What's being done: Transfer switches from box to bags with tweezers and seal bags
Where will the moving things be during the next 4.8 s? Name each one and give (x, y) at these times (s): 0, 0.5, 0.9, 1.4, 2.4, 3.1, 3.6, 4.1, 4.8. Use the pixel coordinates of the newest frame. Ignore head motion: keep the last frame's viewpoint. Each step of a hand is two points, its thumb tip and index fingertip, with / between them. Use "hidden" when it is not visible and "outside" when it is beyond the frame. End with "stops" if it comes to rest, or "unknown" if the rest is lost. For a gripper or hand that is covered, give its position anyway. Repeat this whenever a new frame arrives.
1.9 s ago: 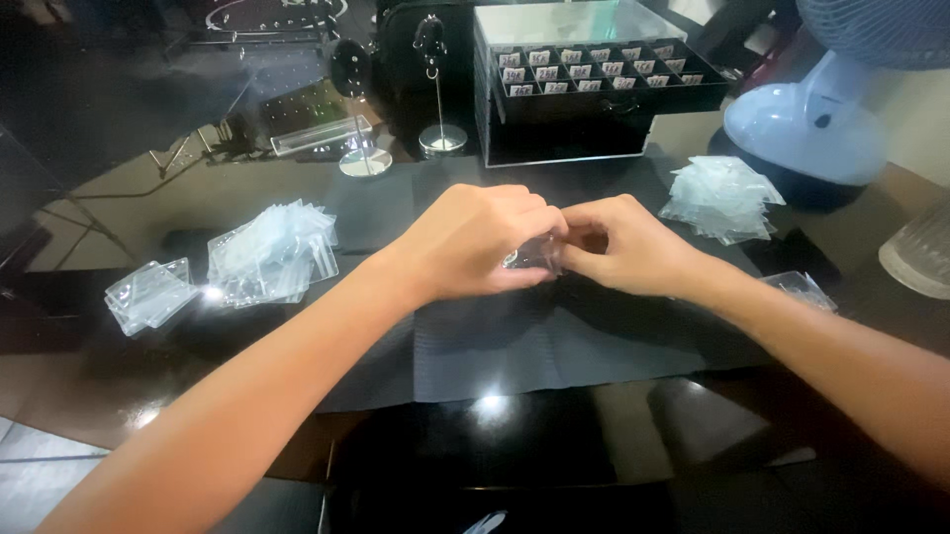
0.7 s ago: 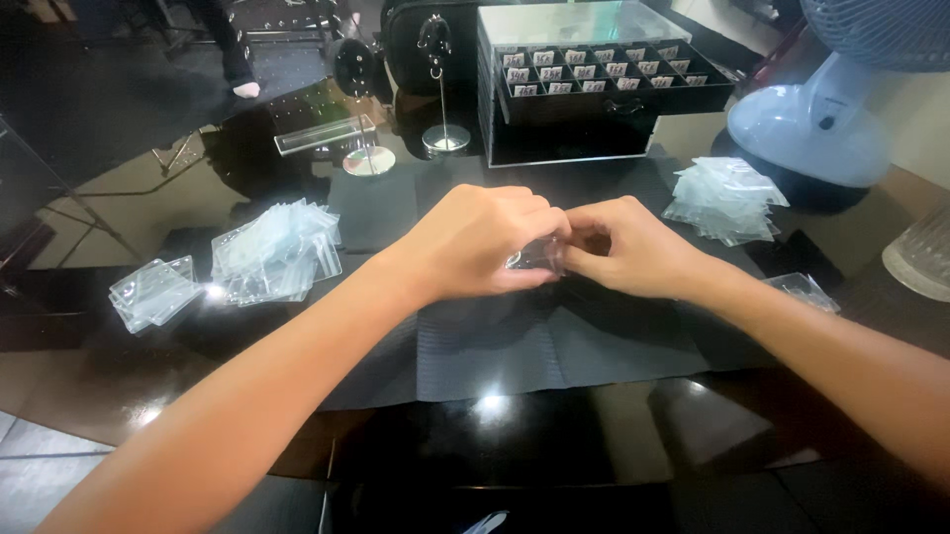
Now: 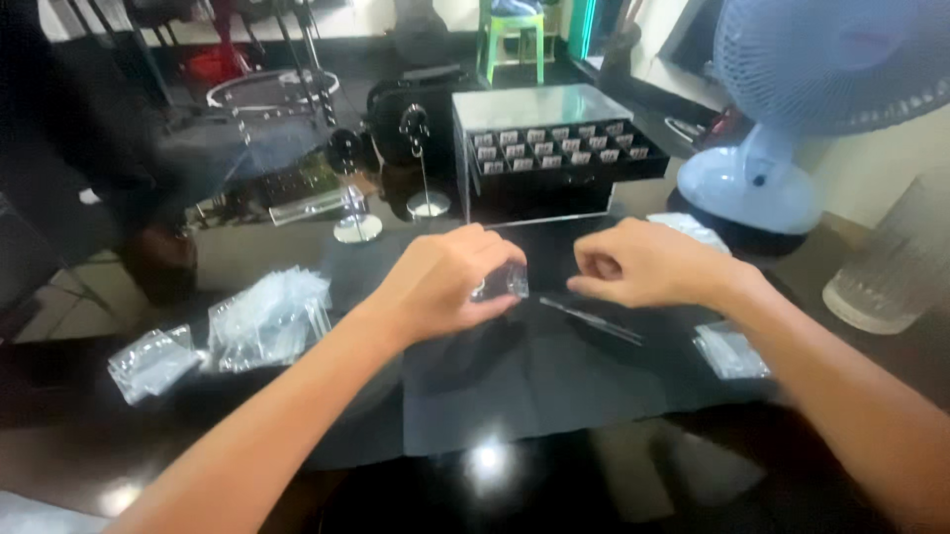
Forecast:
small clear zip bag: (502, 282) (496, 272) (522, 275) (500, 255) (505, 259) (511, 276) stops
metal tweezers: (591, 319) (591, 319) (589, 329) (570, 261) (643, 91) (638, 113) (638, 114) (635, 117) (648, 105)
left hand: (512, 304)/(511, 261) (505, 291)/(508, 252) (529, 288)/(527, 256) (524, 229)/(500, 222) (526, 255)/(506, 242) (532, 271)/(510, 253) stops
right hand: (579, 291)/(591, 283) (588, 309)/(609, 305) (594, 331)/(607, 330) (584, 268)/(578, 278) (623, 103)/(629, 93) (628, 123)/(631, 120) (624, 127)/(629, 122) (617, 135)/(625, 134) (639, 109)/(645, 106)

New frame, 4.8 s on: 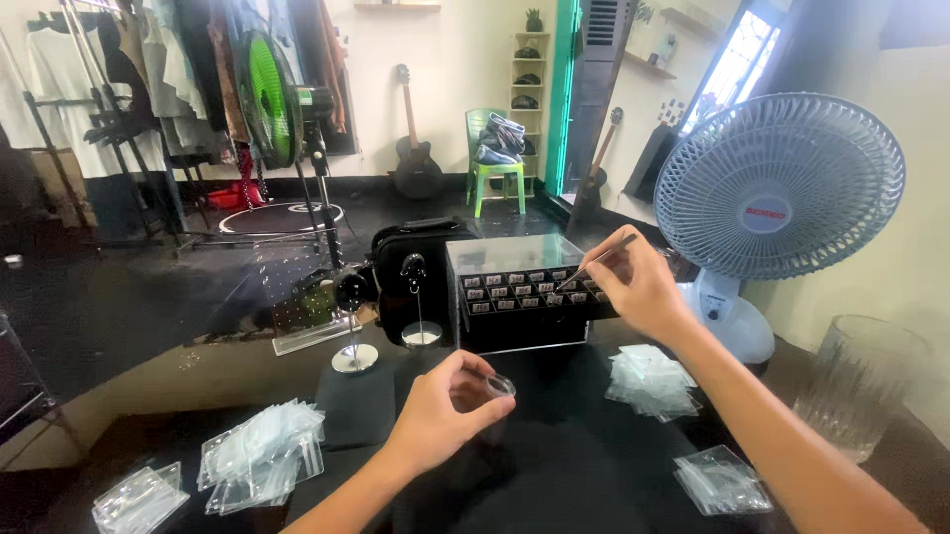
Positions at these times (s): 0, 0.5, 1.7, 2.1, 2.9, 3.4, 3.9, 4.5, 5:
small clear zip bag: (493, 403) (502, 392) (503, 405) (509, 406) (502, 398) (524, 388) (649, 339) hidden hidden
metal tweezers: (597, 263) (532, 338) (571, 452) stops
left hand: (511, 403)/(493, 384) (518, 400)/(500, 370) (503, 385)/(504, 388) (505, 387)/(509, 385) (500, 379)/(499, 372) (518, 385)/(521, 382) (516, 400)/(525, 420) (284, 422)/(287, 407) (244, 449)/(250, 429)
right hand: (591, 265)/(594, 264) (531, 345)/(527, 335) (510, 387)/(507, 381) (512, 386)/(509, 384) (515, 376)/(513, 376) (532, 379)/(532, 378) (647, 337)/(658, 334) (620, 360)/(654, 372) (591, 405)/(610, 414)

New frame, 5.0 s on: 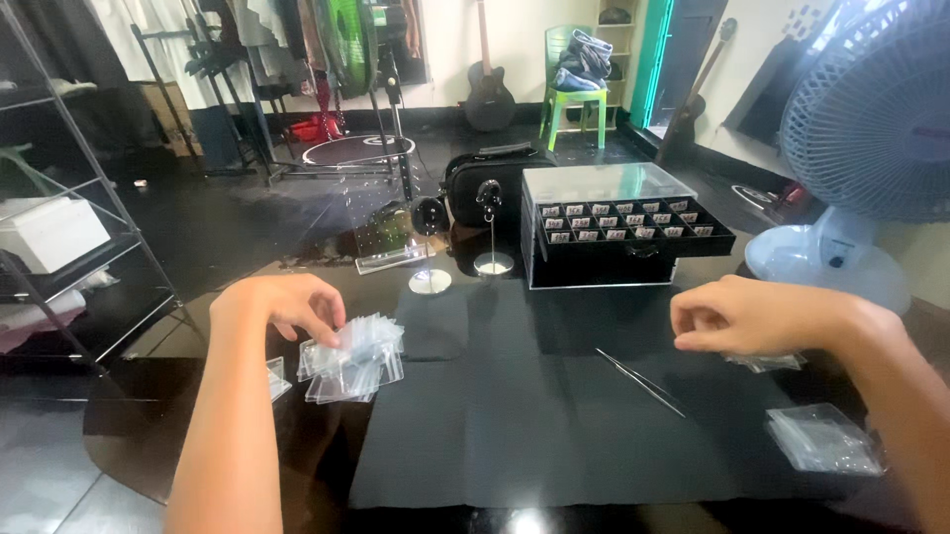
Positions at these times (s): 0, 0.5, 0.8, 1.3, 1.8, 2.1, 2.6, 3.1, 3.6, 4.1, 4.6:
small clear zip bag: hidden (334, 334) (333, 305) (331, 305) (573, 350) (572, 339) (579, 358) (577, 366) (578, 357) (570, 342) (547, 323)
left hand: (338, 349)/(342, 333) (336, 341)/(324, 335) (330, 313)/(339, 317) (329, 309)/(356, 303) (583, 351)/(585, 360) (583, 336)/(583, 337) (582, 343)/(577, 334) (582, 350)/(568, 344) (600, 378)/(585, 352) (589, 369)/(586, 320) (563, 342)/(558, 307)
right hand: (679, 342)/(700, 353) (683, 346)/(694, 354) (680, 342)/(687, 354) (671, 348)/(678, 352) (587, 322)/(579, 324) (588, 333)/(580, 337) (586, 343)/(583, 358) (585, 351)/(588, 360) (584, 360)/(580, 374) (588, 345)/(576, 353) (632, 382)/(645, 376)

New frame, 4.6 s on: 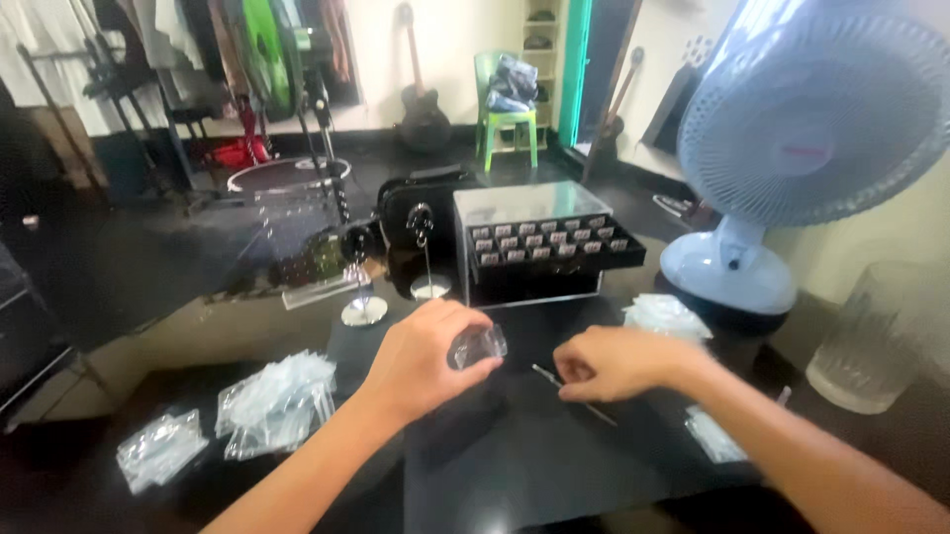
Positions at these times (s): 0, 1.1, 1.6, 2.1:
metal tweezers: (574, 395) (593, 204) (565, 231) (546, 275)
left hand: (493, 364)/(486, 330) (494, 380)/(485, 350) (512, 365)/(493, 338) (521, 367)/(496, 331)
right hand: (561, 397)/(574, 389) (585, 214)/(599, 210) (567, 230)/(588, 231) (548, 276)/(552, 269)

